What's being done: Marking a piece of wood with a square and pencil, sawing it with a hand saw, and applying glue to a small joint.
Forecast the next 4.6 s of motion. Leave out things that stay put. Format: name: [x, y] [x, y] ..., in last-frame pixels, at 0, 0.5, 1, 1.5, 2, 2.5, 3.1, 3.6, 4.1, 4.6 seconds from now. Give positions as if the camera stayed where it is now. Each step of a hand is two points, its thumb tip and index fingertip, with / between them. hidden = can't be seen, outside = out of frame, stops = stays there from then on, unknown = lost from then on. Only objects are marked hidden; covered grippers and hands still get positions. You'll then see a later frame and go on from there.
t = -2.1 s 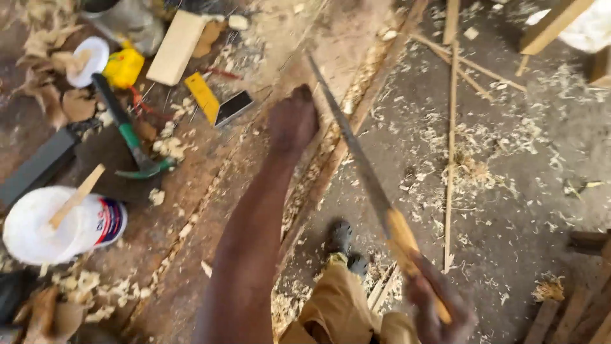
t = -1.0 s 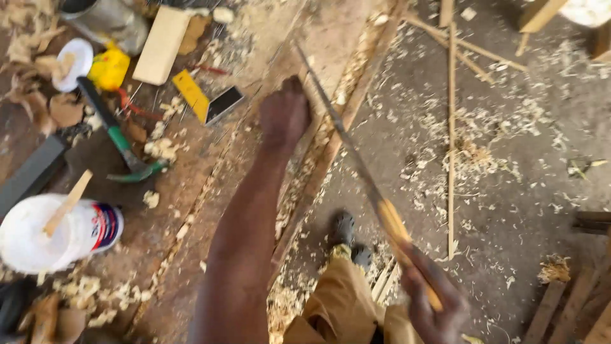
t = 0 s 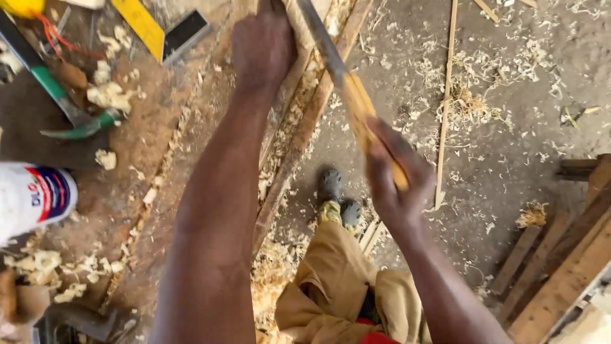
hand saw with wooden handle: [332, 59] [334, 52] [330, 30] [339, 50] [369, 90] [372, 119] [361, 125] [365, 162] [371, 168] [517, 159]
long thin wooden strip: [291, 81] [296, 90] [295, 88] [298, 86] [295, 90] [290, 93] [293, 98] [298, 97] [296, 89] [258, 154]
left hand: [272, 30]/[275, 14] [281, 24]/[284, 14] [281, 28]/[282, 13] [291, 19]/[287, 11] [297, 15]/[292, 7] [289, 22]/[285, 9] [287, 25]/[282, 16] [288, 28]/[284, 17] [292, 16]/[287, 19] [277, 88]/[296, 45]
right hand: [381, 160]/[376, 133] [379, 146]/[369, 124] [369, 120]/[361, 98] [385, 145]/[376, 128] [414, 185]/[407, 163] [423, 212]/[415, 187] [423, 212]/[412, 194] [417, 247]/[411, 225] [420, 261]/[415, 241] [521, 282]/[524, 247]

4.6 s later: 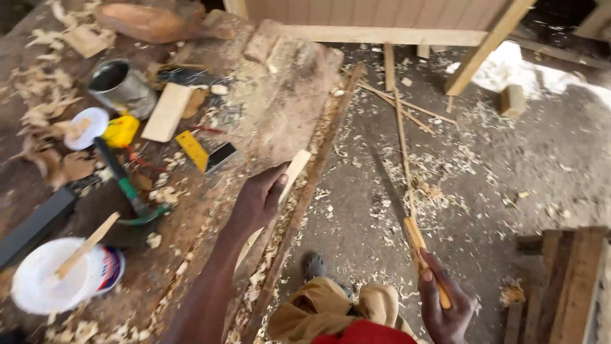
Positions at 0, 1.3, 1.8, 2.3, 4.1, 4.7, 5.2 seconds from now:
hand saw with wooden handle: [399, 205] [225, 146] [204, 145] stops
long thin wooden strip: [263, 225] [204, 259] stops
small wooden block: [220, 90] [220, 90] [212, 83] [295, 52] hidden [210, 263] [181, 291]
wooden glue spreader stick: [88, 245] [88, 245] [88, 245] [88, 245] hidden hidden [73, 256]
left hand: [283, 179]/[292, 159] [262, 135]/[262, 141] [221, 62]/[214, 73] [305, 13]/[300, 23] unknown
right hand: [425, 277]/[424, 257] [420, 111]/[410, 105] [383, 75]/[372, 72] [348, 19]/[334, 12] [60, 250]/[57, 250] [74, 263]/[75, 263] [68, 234]/[74, 238]

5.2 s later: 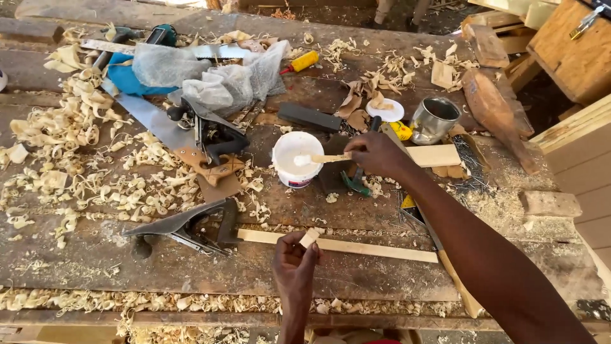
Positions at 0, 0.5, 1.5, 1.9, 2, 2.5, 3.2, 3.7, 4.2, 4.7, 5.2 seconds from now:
small wooden block: [309, 238] [290, 215] [320, 227] [326, 232] [327, 232] [336, 234] [344, 238] [342, 236] [359, 245] stops
wooden glue spreader stick: [327, 159] [339, 196] [363, 224] [370, 227] [372, 224] [374, 232] [382, 235] [396, 230] [386, 247] [393, 244] [386, 246]
left hand: [314, 247]/[305, 237] [292, 226]/[285, 210] [321, 240]/[314, 221] [325, 243]/[318, 225] [326, 244]/[318, 226] [335, 245]/[328, 228] [339, 247]/[336, 230] [332, 247]/[333, 236] [347, 250]/[338, 264] [346, 250]/[353, 256] [349, 250]/[360, 255]
right hand: [350, 152]/[343, 154] [377, 200]/[363, 192] [408, 230]/[393, 225] [418, 234]/[401, 227] [420, 234]/[402, 227] [428, 239]/[408, 232] [434, 243]/[415, 235] [445, 245]/[429, 233] [429, 259]/[420, 247] [437, 257]/[427, 247] [426, 259]/[414, 248]

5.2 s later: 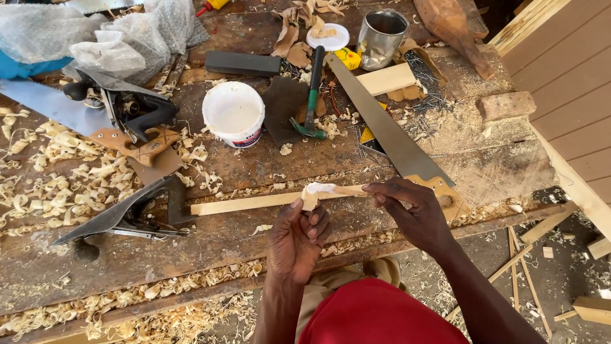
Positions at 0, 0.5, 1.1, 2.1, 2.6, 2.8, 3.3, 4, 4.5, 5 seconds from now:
small wooden block: [309, 199] [311, 197] [314, 197] [312, 199] [311, 197] [319, 203] [315, 207] [313, 205] [309, 197] [281, 199]
wooden glue spreader stick: [342, 190] [344, 195] [344, 195] [346, 194] [350, 198] [363, 188] [352, 200] [346, 196] [344, 192] [285, 112]
left hand: [301, 204]/[314, 207] [302, 203]/[314, 205] [306, 203]/[320, 204] [303, 204]/[320, 202] [302, 204]/[318, 205] [316, 212]/[317, 208] [316, 221]/[311, 203] [311, 216]/[307, 199] [308, 208]/[302, 192] [282, 211]/[274, 197]
right hand: [381, 195]/[367, 186] [386, 201]/[372, 193] [383, 201]/[369, 193] [386, 199]/[373, 191] [390, 200]/[376, 193] [397, 196]/[384, 191] [396, 197]/[377, 194] [381, 189]/[363, 188] [378, 182]/[362, 182] [336, 122]/[307, 109]

